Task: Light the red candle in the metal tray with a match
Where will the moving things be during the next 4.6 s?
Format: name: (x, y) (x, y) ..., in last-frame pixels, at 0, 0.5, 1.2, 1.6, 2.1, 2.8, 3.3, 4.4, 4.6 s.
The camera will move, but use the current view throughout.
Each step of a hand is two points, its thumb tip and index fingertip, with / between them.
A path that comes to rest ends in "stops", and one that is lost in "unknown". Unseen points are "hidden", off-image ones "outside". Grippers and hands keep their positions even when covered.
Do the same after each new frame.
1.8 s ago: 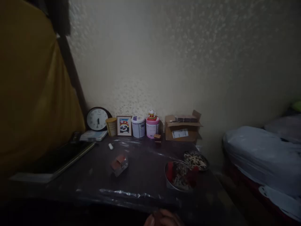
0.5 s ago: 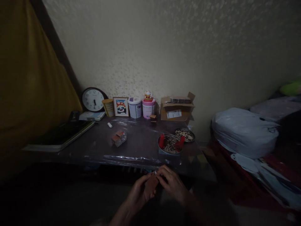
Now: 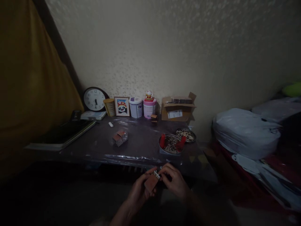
small brown matchbox: (152, 181) (154, 183) (151, 178) (149, 174) (150, 175) (150, 176) (152, 172) (154, 168) (155, 168)
left hand: (150, 175)/(155, 168) (153, 176)/(158, 171) (149, 171)/(153, 163) (146, 167)/(150, 159) (146, 165)/(151, 163) (147, 166)/(149, 170) (147, 165)/(152, 165) (150, 168)/(150, 164) (151, 169)/(152, 165)
right hand: (162, 174)/(159, 176) (160, 177)/(158, 180) (164, 166)/(163, 167) (153, 183)/(154, 166) (151, 182)/(153, 167) (151, 184)/(152, 168) (156, 177)/(156, 167) (165, 165)/(162, 164) (164, 166)/(162, 166)

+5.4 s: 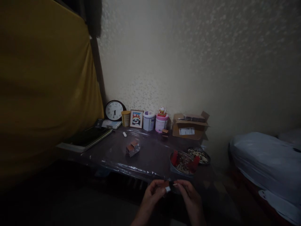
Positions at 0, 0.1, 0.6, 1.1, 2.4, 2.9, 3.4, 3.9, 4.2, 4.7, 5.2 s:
small brown matchbox: (166, 186) (166, 187) (167, 186) (168, 184) (159, 191) (143, 195) (142, 198) stops
wooden matchstick: (174, 185) (175, 184) (172, 186) hidden (188, 181) (195, 170) (190, 166) (186, 158) (183, 154) (180, 152) (179, 152)
left hand: (164, 189)/(164, 183) (164, 189)/(164, 184) (164, 187)/(164, 185) (164, 185)/(165, 182) (156, 192)/(156, 191) (139, 197)/(141, 193) (139, 197)/(140, 194) (139, 197)/(140, 195) (138, 196)/(140, 195) stops
right hand: (178, 184)/(176, 185) (178, 184)/(176, 185) (175, 186)/(173, 186) (175, 185)/(172, 184) (196, 185)/(192, 185) (201, 176)/(198, 176) (195, 169)/(193, 168) (190, 162)/(188, 162) (186, 157)/(185, 157) (184, 155)/(183, 155) (182, 154)/(181, 155)

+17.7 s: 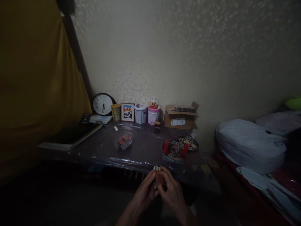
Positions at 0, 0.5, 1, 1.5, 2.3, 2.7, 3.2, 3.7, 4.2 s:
small brown matchbox: (159, 176) (157, 182) (157, 186) (157, 186) (156, 183) (158, 185) (159, 185) (157, 182) (155, 183)
left hand: (155, 174)/(158, 169) (155, 174)/(162, 177) (157, 176)/(163, 182) (156, 178)/(161, 174) (155, 177)/(160, 172) (156, 178)/(161, 174) (157, 178)/(162, 172) (155, 174)/(161, 170) (155, 176)/(159, 172)
right hand: (162, 183)/(157, 172) (165, 174)/(162, 176) (164, 179)/(162, 182) (165, 180)/(162, 183) (165, 178)/(165, 181) (167, 178)/(165, 180) (167, 173)/(167, 174) (170, 169)/(169, 169) (169, 170)/(168, 169)

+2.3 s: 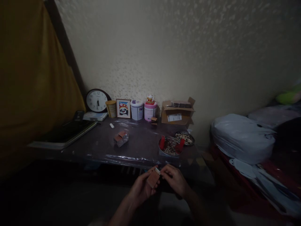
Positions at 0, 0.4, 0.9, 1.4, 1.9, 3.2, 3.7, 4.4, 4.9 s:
small brown matchbox: (153, 178) (155, 180) (156, 179) (153, 177) (152, 178) (149, 173) (149, 174) (150, 174) (153, 168)
left hand: (152, 172)/(157, 167) (153, 173)/(158, 169) (153, 173)/(159, 167) (151, 169)/(158, 165) (152, 171)/(156, 167) (147, 164)/(150, 162) (147, 164)/(150, 164) (147, 165)/(150, 167) (153, 169)/(154, 162)
right hand: (162, 172)/(161, 175) (164, 172)/(162, 175) (164, 167)/(164, 168) (166, 164)/(165, 164) (166, 164)/(165, 164) (150, 182)/(152, 167) (150, 182)/(152, 168) (150, 183)/(151, 170) (156, 174)/(156, 167)

